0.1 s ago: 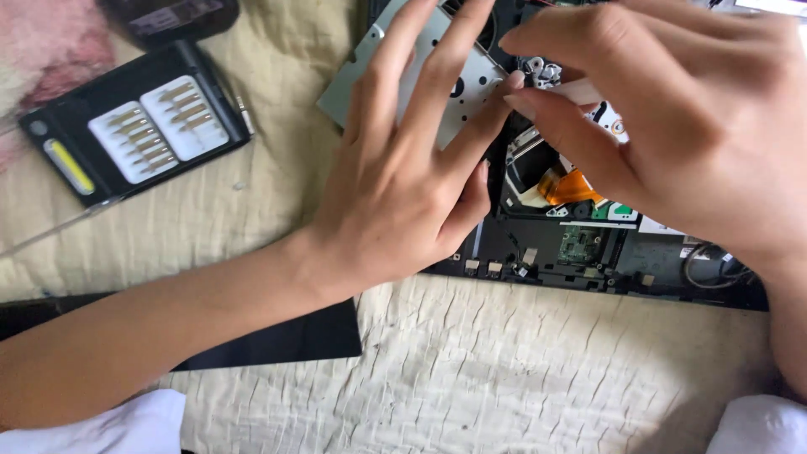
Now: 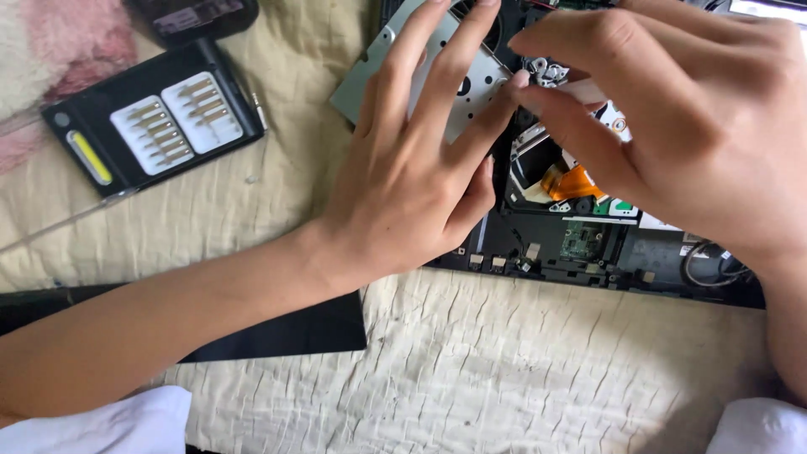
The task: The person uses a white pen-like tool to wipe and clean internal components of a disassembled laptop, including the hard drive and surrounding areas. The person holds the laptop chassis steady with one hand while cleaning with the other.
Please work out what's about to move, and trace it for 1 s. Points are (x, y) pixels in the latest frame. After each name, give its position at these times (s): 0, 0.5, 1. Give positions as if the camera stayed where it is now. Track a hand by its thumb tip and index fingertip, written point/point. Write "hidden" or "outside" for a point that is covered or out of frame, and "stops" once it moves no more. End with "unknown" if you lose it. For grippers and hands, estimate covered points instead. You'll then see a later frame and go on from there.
white pen-like cleaning tool: (583, 92) (557, 94) (575, 91)
left hand: (477, 137)/(520, 74) (472, 142)/(505, 85) (475, 150)/(505, 83)
right hand: (515, 82)/(541, 41) (528, 83)/(524, 64) (516, 81)/(530, 69)

